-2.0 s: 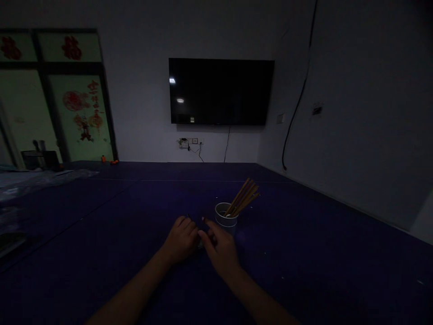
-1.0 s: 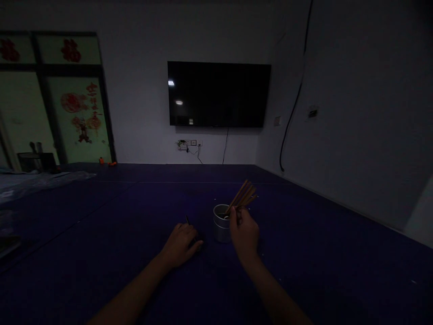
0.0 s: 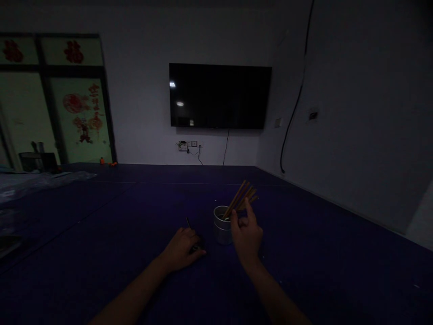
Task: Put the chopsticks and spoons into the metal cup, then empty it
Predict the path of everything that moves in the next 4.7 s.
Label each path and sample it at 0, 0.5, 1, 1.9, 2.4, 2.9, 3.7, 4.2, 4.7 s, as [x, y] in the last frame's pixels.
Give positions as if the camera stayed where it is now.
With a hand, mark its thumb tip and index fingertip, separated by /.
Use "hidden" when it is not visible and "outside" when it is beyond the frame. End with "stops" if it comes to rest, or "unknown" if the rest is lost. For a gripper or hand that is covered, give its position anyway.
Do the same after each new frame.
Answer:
metal spoon: [189, 225] [189, 225] [188, 228] [190, 230] [195, 227] [196, 226] [207, 234] [234, 224] [228, 218]
left hand: [206, 253]/[200, 248] [197, 249]/[196, 247] [193, 245]/[187, 248] [195, 247]/[187, 247] [197, 245]/[190, 249] [194, 241]/[190, 250] [198, 236]/[194, 240] [194, 231]/[194, 228] [196, 234]/[195, 235]
right hand: [235, 212]/[246, 201] [200, 241]/[195, 238] [196, 250]/[193, 255] [198, 248]/[199, 255] [201, 243]/[201, 248] [201, 241]/[201, 245] [214, 223]/[207, 227] [226, 219]/[222, 219] [222, 215]/[222, 219]

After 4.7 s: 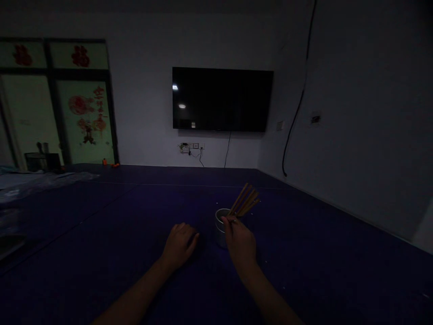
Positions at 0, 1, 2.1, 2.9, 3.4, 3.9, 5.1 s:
metal cup: [223, 227] [223, 227] hidden hidden [274, 223] stops
bunch of wooden chopsticks: [243, 202] [243, 202] hidden hidden [294, 204] stops
left hand: [198, 236]/[197, 238] [199, 238]/[197, 243] [198, 238]/[196, 244] [199, 240]/[196, 247] [200, 241]/[196, 248] [202, 235]/[202, 231] [210, 255]/[210, 252]

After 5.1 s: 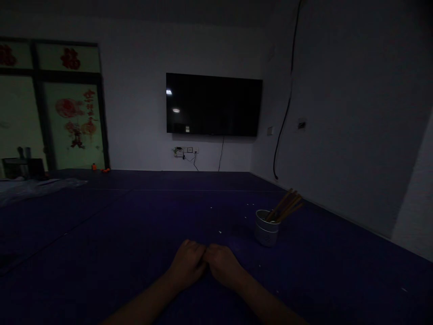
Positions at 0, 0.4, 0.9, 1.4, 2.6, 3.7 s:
metal cup: [267, 228] [267, 228] [267, 228] [267, 228] [261, 221] [195, 238]
bunch of wooden chopsticks: [284, 207] [284, 207] [284, 207] [284, 207] [277, 200] [205, 213]
left hand: [204, 261]/[205, 259] [203, 260]/[205, 256] [202, 251]/[204, 242] [194, 245]/[196, 240] [196, 243]/[190, 251] [201, 250]/[192, 224]
right hand: [208, 263]/[203, 265] [208, 261]/[202, 263] [235, 228]/[233, 215] [256, 218]/[300, 223] [248, 219]/[273, 213] [194, 250]/[206, 223]

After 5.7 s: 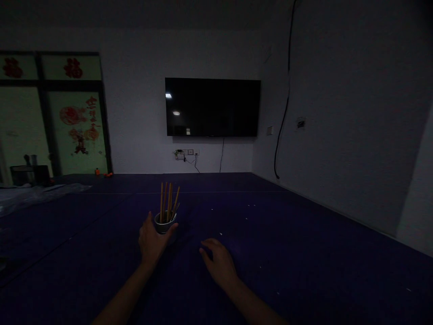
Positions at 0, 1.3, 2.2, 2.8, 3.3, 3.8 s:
bunch of wooden chopsticks: [168, 202] [169, 197] [169, 201] [169, 199] [166, 199] [160, 196]
left hand: [173, 223]/[150, 212] [174, 203]/[159, 191] [169, 193]/[165, 194] [177, 204]/[168, 196] [170, 205]/[168, 201] [165, 202]/[164, 198]
right hand: [202, 249]/[198, 243] [197, 255]/[193, 253] stops

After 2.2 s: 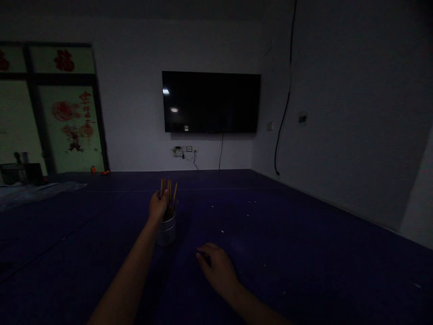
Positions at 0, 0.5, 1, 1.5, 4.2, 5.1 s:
bunch of wooden chopsticks: [168, 198] [167, 196] [165, 196] [158, 193] hidden [111, 256]
left hand: [168, 190]/[164, 191] [176, 201]/[166, 193] [169, 202]/[167, 198] [163, 199]/[163, 195] unknown

